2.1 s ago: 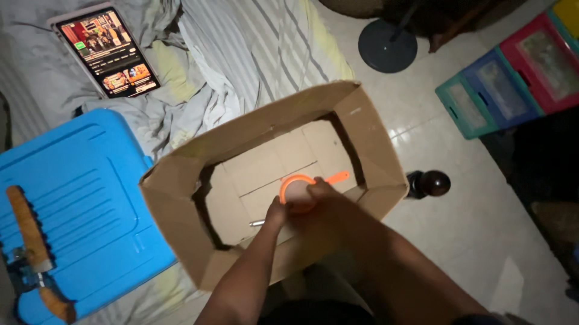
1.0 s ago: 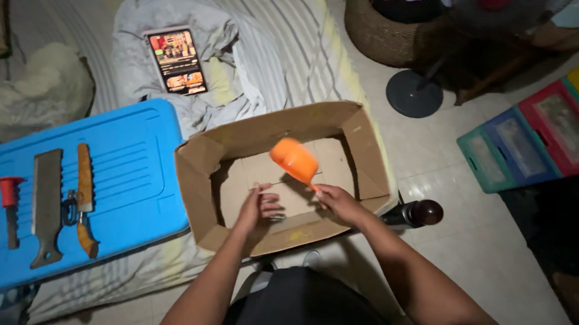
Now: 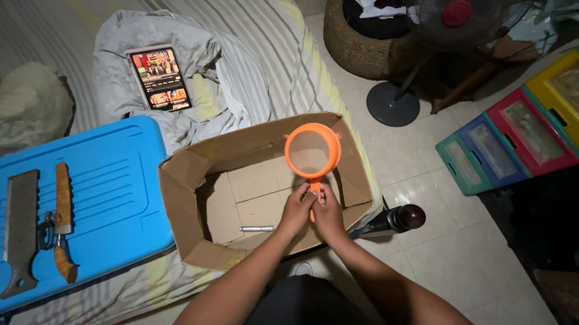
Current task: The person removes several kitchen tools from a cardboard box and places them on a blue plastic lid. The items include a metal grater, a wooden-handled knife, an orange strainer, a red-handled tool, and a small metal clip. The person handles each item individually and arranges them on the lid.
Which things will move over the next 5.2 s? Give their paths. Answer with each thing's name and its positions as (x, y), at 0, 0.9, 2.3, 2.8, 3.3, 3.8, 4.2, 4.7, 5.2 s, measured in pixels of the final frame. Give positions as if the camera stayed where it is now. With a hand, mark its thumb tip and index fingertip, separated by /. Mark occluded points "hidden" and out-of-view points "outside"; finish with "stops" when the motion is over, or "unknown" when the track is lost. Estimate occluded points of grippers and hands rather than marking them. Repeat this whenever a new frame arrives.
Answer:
orange plastic strainer: (313, 155) (276, 165) (131, 222) (121, 211) (109, 201) (84, 192) stops
left hand: (315, 193)/(319, 188) (283, 198)/(290, 190) (109, 268)/(114, 259) (103, 247)/(106, 234) (90, 240)/(91, 230) (43, 232)/(49, 225) (53, 254)/(60, 231) (44, 257)/(56, 233) (23, 235)/(22, 210)
right hand: (313, 197)/(311, 191) (291, 212)/(290, 197) (108, 291)/(111, 266) (98, 260)/(98, 245) (93, 239)/(92, 228) (71, 230)/(72, 214) (61, 239)/(57, 217) (62, 240)/(54, 220) (62, 211)/(55, 215)

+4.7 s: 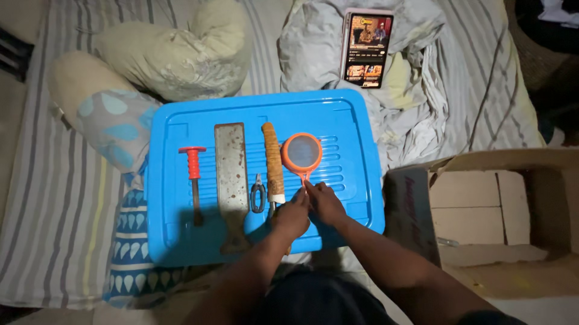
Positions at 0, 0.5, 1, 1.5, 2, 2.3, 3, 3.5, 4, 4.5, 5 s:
small silver metal cylinder: (445, 242) (445, 242) (445, 242) (445, 242) (445, 242) (445, 242) (445, 242) (456, 232) (451, 239) (491, 206) (548, 212)
left hand: (302, 219)/(305, 195) (366, 211)/(378, 186) (447, 217)/(446, 189) (451, 191)/(456, 179) (518, 227)/(532, 218) (527, 240)/(534, 234) (511, 203)/(507, 213) (452, 232)/(436, 229) (441, 243)/(434, 237) (490, 207)/(480, 198) (556, 214)/(545, 205)
right hand: (309, 204)/(305, 181) (355, 184)/(332, 183) (487, 192)/(433, 186) (508, 259)/(485, 209) (524, 244)/(523, 209) (530, 249)/(535, 230) (524, 221)/(520, 223) (503, 246)/(500, 238) (491, 242)/(493, 239) (528, 207)/(524, 207) outside

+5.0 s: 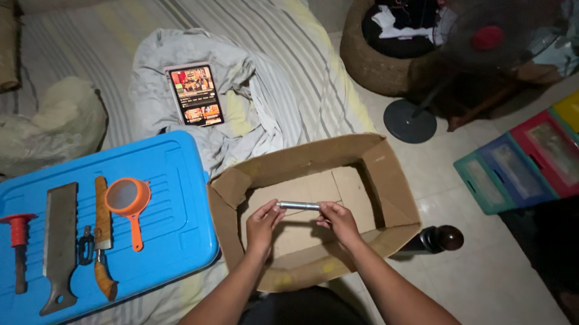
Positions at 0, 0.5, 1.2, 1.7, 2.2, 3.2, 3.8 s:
small silver metal cylinder: (299, 206) (308, 211) (207, 257) (130, 304) (138, 280) (150, 229) (134, 231)
left hand: (275, 207)/(277, 202) (284, 219)/(285, 219) (175, 273)/(179, 262) outside/(99, 313) (111, 311)/(111, 293) (143, 249)/(135, 235) (134, 254)/(131, 236)
right hand: (323, 206)/(318, 206) (331, 197)/(324, 208) (227, 251)/(222, 250) (145, 300)/(146, 301) (152, 270)/(153, 272) (160, 234)/(164, 223) (139, 247)/(133, 226)

